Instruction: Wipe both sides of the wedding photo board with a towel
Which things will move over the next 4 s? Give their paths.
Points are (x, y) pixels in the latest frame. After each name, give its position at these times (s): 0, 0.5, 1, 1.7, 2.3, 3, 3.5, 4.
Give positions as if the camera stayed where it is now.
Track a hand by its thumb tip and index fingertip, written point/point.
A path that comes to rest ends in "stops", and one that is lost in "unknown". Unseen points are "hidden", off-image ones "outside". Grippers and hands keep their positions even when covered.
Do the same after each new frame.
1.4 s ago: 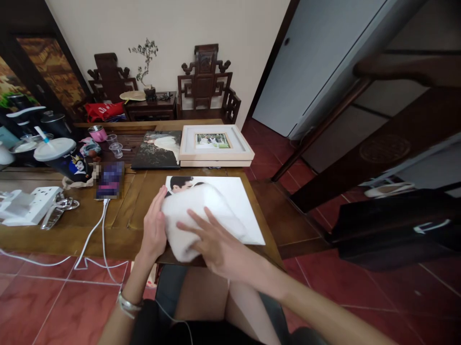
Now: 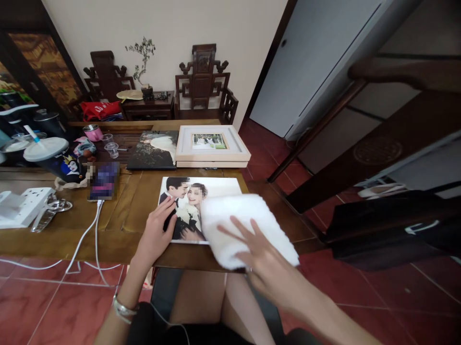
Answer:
white folded towel: (246, 230) (232, 184) (248, 249) (235, 200) (224, 188) (242, 211) (191, 219) (287, 191)
wedding photo board: (203, 209) (205, 210) (204, 207) (204, 210) (206, 210) (202, 210) (207, 210) (225, 188)
left hand: (176, 215)/(180, 203) (175, 216)/(180, 204) (175, 215)/(180, 203) (175, 216)/(180, 202) (175, 215)/(179, 203) (174, 216)/(178, 201) (126, 206)/(140, 185) (134, 221)/(128, 191)
right hand: (258, 264)/(232, 264) (236, 196)/(216, 191) (265, 290)/(239, 296) (242, 222)/(219, 218) (228, 207)/(208, 201) (253, 237)/(228, 235) (192, 254)/(177, 253) (217, 223)/(222, 235)

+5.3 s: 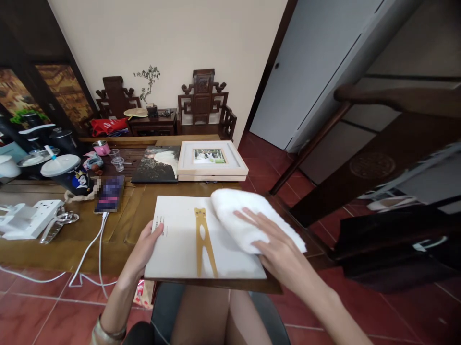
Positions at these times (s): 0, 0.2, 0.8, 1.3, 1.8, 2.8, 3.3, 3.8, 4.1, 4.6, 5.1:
white folded towel: (254, 218) (243, 226) (236, 221) (227, 201) (248, 252) (235, 225) (239, 233) (229, 211) (219, 220) (214, 216) (213, 256)
wedding photo board: (204, 237) (203, 236) (200, 230) (200, 230) (198, 229) (199, 229) (200, 229) (201, 230) (201, 230) (201, 229) (200, 226)
left hand: (167, 222)/(168, 221) (167, 221)/(168, 220) (171, 232)/(162, 222) stops
right hand: (266, 247)/(252, 258) (253, 250)/(235, 257) (242, 246)/(222, 246) (232, 218)/(210, 212) (258, 286)/(229, 287) (244, 246)/(217, 241) (247, 262)/(220, 259) (235, 232)/(210, 225) (218, 246)/(195, 240) (215, 241)/(191, 235) (205, 295)/(192, 297)

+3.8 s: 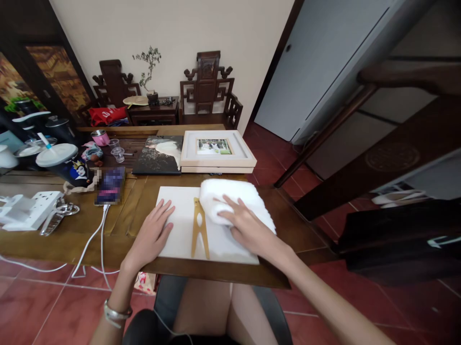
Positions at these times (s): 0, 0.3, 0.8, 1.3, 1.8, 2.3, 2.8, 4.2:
white folded towel: (234, 204) (223, 214) (218, 209) (218, 250) (205, 214) (203, 205) (211, 227) (236, 203)
left hand: (172, 224)/(176, 208) (170, 223)/(175, 203) (170, 220)/(172, 203) (169, 221)/(172, 204) (168, 220)/(172, 204) (166, 217)/(169, 201) (168, 216)/(172, 205) (169, 219)/(174, 208)
right hand: (240, 226)/(214, 218) (222, 239)/(198, 234) (219, 235)/(195, 228) (209, 290)/(196, 291) (186, 241)/(181, 235) (188, 227)/(180, 220) (207, 250)/(187, 242) (241, 222)/(215, 215)

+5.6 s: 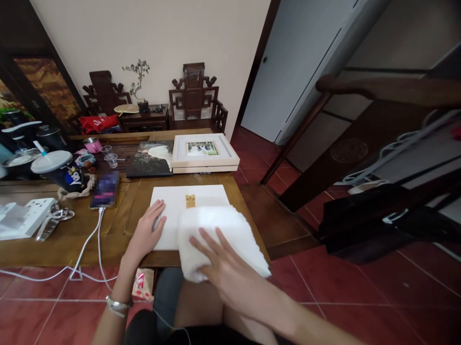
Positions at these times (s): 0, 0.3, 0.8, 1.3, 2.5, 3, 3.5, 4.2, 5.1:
white folded towel: (220, 242) (209, 207) (213, 242) (195, 198) (196, 228) (174, 187) (230, 207) (218, 184) (222, 187)
left hand: (166, 217)/(168, 205) (166, 217)/(168, 205) (166, 217)/(169, 205) (165, 217)/(169, 205) (157, 211)/(162, 202) (163, 214)/(166, 206) stops
right hand: (218, 276)/(197, 273) (209, 229)/(187, 224) (213, 275)/(189, 272) (186, 218)/(175, 212) (191, 259)/(177, 256) (169, 197)/(156, 200) (239, 229)/(214, 224) (223, 197)/(205, 198) (224, 204)/(205, 198)

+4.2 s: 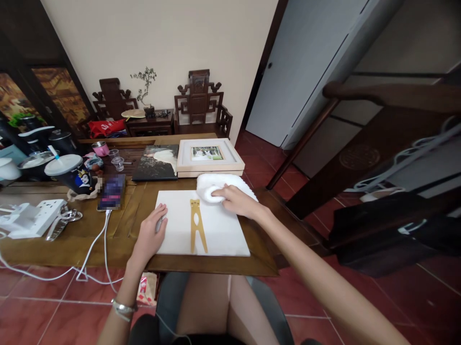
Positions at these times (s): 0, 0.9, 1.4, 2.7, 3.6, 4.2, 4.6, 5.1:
white folded towel: (224, 189) (228, 192) (252, 261) (222, 199) (209, 201) (204, 210) (182, 220) (201, 201)
left hand: (167, 219)/(170, 210) (168, 218)/(171, 210) (168, 218)/(171, 210) (169, 220)/(171, 209) (169, 221)/(171, 206) (170, 220)/(171, 206) (144, 210)/(153, 194) (171, 219)/(174, 209)
right hand: (229, 202)/(211, 203) (230, 209)/(210, 203) (265, 299)/(245, 309) (223, 216)/(202, 207) (203, 220)/(187, 214) (199, 237)/(183, 230) (169, 250)/(164, 246) (198, 218)/(182, 214)

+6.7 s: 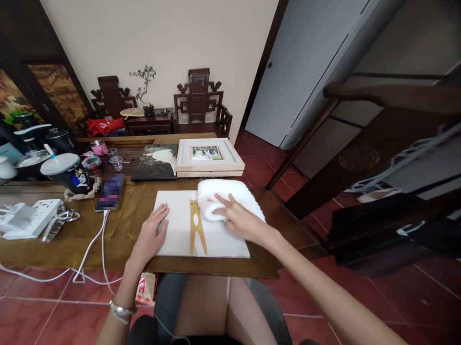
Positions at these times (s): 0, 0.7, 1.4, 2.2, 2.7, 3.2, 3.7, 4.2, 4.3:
white folded towel: (228, 201) (231, 213) (226, 250) (212, 254) (203, 215) (199, 222) (187, 245) (190, 195) (178, 192)
right hand: (234, 221)/(210, 215) (240, 235)/(213, 229) (235, 289)/(204, 283) (216, 296)/(191, 292) (202, 242)/(183, 234) (198, 248)/(180, 239) (176, 288)/(167, 279) (181, 208)/(169, 206) (172, 205)/(160, 204)

